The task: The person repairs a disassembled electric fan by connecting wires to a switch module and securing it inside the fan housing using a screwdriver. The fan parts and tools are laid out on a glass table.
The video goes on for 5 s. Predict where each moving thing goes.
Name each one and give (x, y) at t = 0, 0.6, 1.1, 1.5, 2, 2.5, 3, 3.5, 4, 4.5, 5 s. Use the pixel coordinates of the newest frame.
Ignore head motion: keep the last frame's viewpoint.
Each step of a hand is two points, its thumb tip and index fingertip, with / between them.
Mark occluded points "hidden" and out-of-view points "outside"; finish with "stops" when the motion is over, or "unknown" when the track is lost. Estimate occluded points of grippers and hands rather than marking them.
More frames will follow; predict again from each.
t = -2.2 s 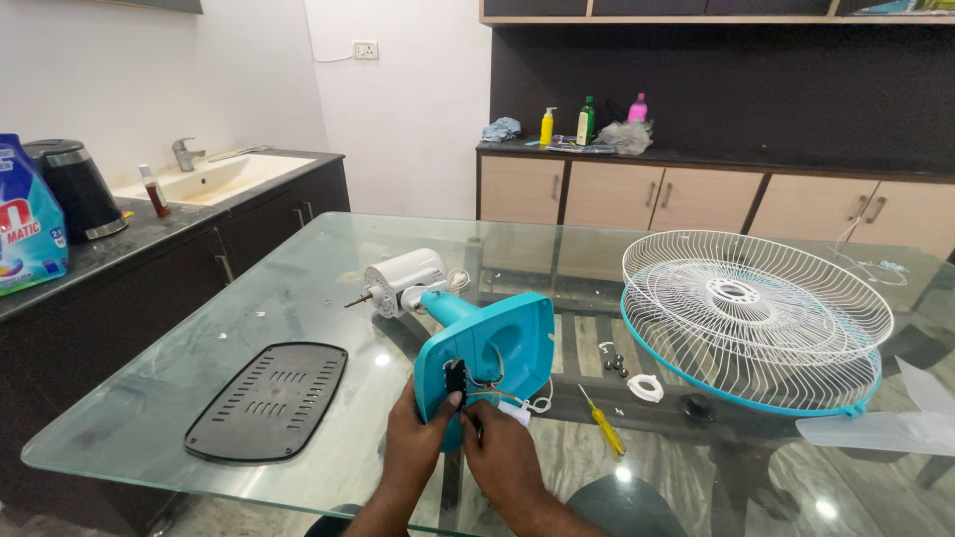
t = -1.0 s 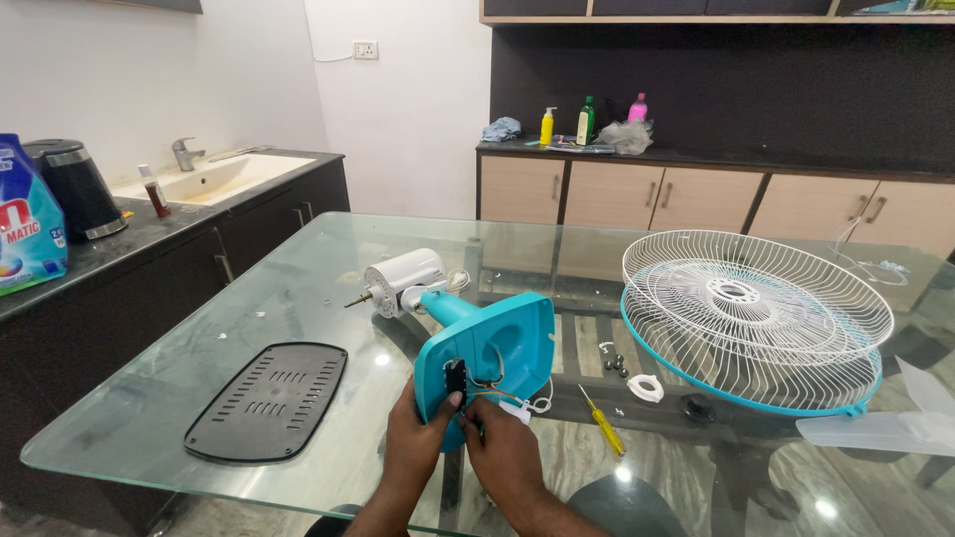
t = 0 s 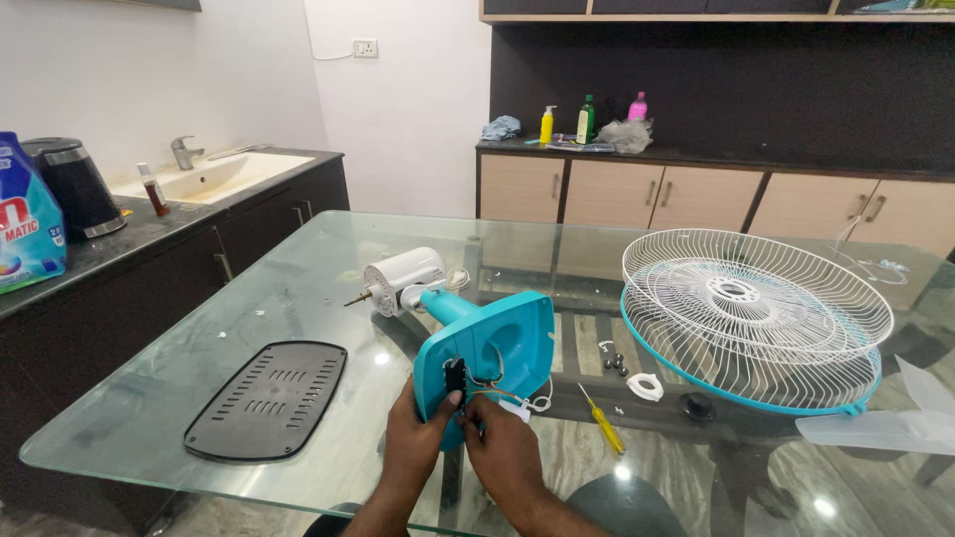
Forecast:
yellow screwdriver: (603, 422) (603, 422) (603, 422) (603, 422) (603, 422) (603, 422) (603, 422) (603, 422) (603, 422) (602, 419) (563, 420)
small silver screw: (460, 415) (458, 414) (500, 410) (621, 407) stops
right hand: (463, 420)/(469, 422) (461, 415)/(466, 420) (510, 416)/(513, 411) (624, 400)/(629, 396) (619, 413)/(623, 404) (621, 410)/(625, 407) (623, 407)/(625, 404) (627, 408)/(629, 399) (623, 412)/(623, 404) (585, 427)/(607, 415) (564, 430)/(570, 419)

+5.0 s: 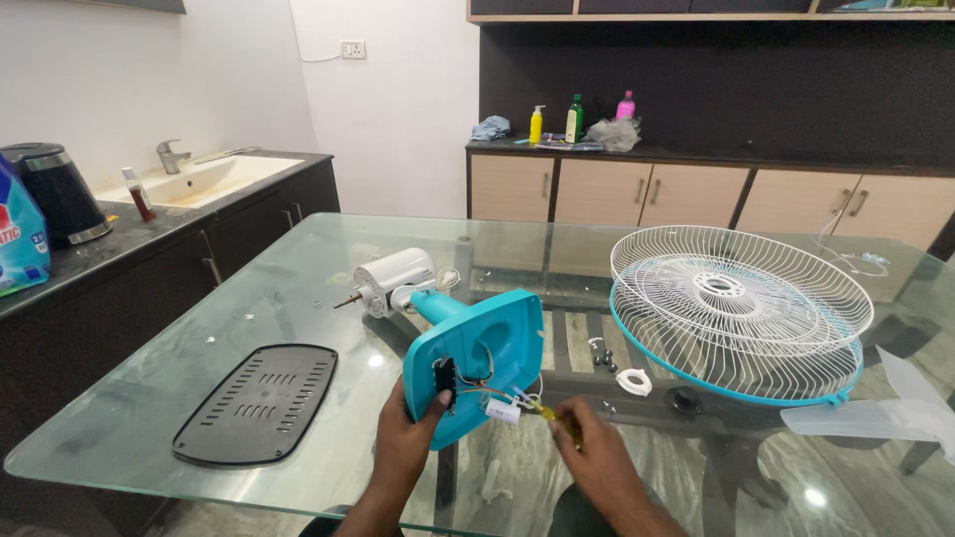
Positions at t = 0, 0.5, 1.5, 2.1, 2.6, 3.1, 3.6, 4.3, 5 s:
yellow screwdriver: (554, 416) (498, 437) (496, 435) stops
right hand: (555, 427)/(561, 415) (498, 444)/(497, 430) (498, 449)/(495, 425) (494, 457)/(494, 427) (492, 453)/(496, 434) stops

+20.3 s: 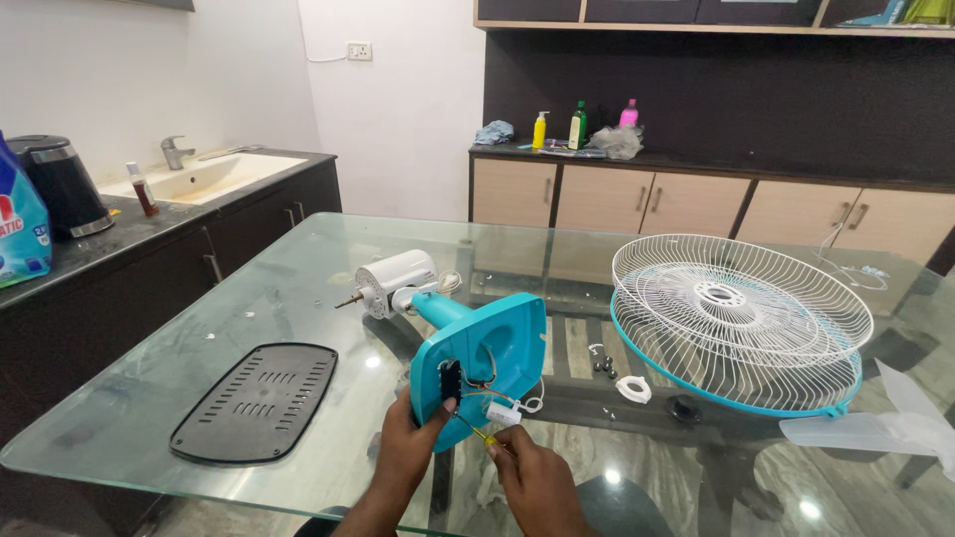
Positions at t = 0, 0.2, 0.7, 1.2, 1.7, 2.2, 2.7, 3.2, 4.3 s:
right hand: (493, 448)/(500, 444) (491, 451)/(499, 441) (495, 455)/(498, 436) (489, 448)/(492, 448) (492, 453)/(495, 438) (489, 449)/(496, 446) (489, 448)/(485, 456) (489, 445)/(492, 441) (486, 447)/(488, 454)

